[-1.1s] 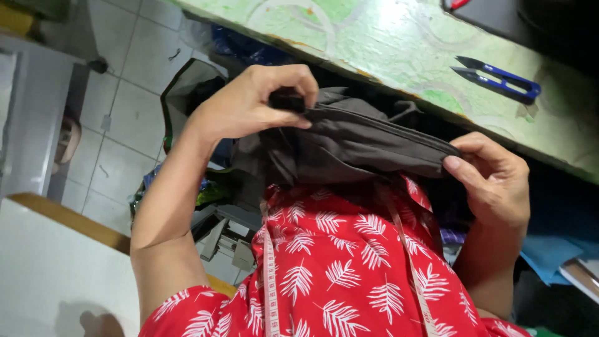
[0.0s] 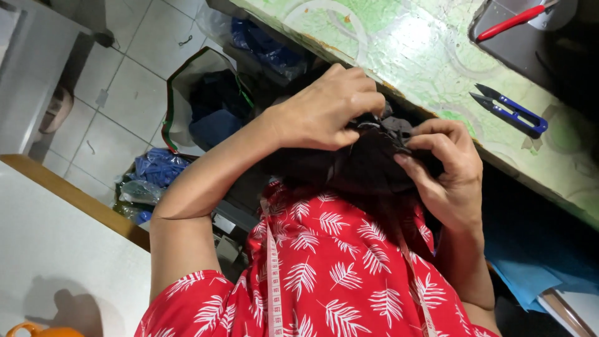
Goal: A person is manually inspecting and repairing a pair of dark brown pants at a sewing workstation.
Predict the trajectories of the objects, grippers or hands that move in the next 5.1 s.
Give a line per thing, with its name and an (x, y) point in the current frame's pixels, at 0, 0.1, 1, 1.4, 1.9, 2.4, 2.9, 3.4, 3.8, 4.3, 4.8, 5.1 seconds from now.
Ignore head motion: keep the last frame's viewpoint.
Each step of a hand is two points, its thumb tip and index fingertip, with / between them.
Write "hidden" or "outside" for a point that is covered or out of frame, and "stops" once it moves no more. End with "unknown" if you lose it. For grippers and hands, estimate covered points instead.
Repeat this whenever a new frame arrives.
dark brown pants: (351, 167) (347, 161) (303, 122) (308, 123) (307, 125) (303, 123) (303, 124) (306, 123) (316, 116) (376, 162) (356, 161) (344, 166)
blue thread snips: (510, 110) (510, 110) (510, 110) (510, 110) (510, 110) (510, 110) (510, 110) (510, 110) (510, 110) (510, 110) (509, 118) (409, 144)
left hand: (354, 131)/(373, 117) (359, 125)/(376, 114) (391, 154)/(394, 137) (380, 138)/(393, 130) (385, 137)/(388, 135) (383, 153)/(387, 134) (378, 146)/(382, 128) (386, 151)/(385, 133) (382, 150)/(393, 141) (384, 140)/(397, 135) (388, 141)/(400, 132) (390, 144)/(401, 132)
right hand: (400, 154)/(410, 147) (408, 154)/(416, 150) (406, 150)/(410, 138) (408, 146)/(405, 143) (401, 149)/(401, 142) (399, 136)/(399, 136) (391, 143)/(395, 137) (396, 136)/(394, 135) (400, 132)/(399, 122) (460, 122)/(472, 106) (526, 114)/(522, 109) (412, 152)/(415, 142)

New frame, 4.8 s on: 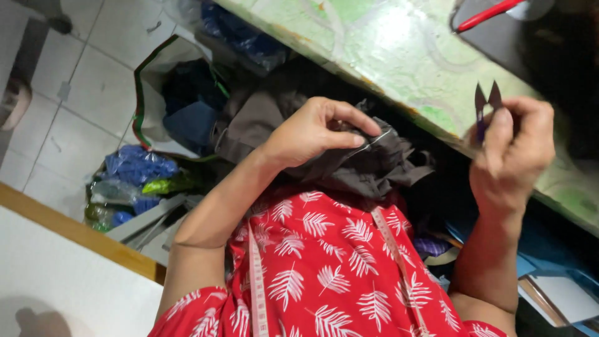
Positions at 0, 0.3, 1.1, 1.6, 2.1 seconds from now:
dark brown pants: (332, 164) (320, 169) stops
blue thread snips: (486, 114) (386, 143) (374, 145) (379, 146) (381, 148)
left hand: (364, 142)/(377, 132) (367, 145)/(378, 132) (368, 149)/(379, 135) (370, 149)/(381, 135) (374, 151)/(386, 136)
right hand: (502, 111)/(498, 106) (390, 152)/(393, 142) (391, 150)/(384, 147) (383, 153)/(387, 142) (384, 154)/(390, 144)

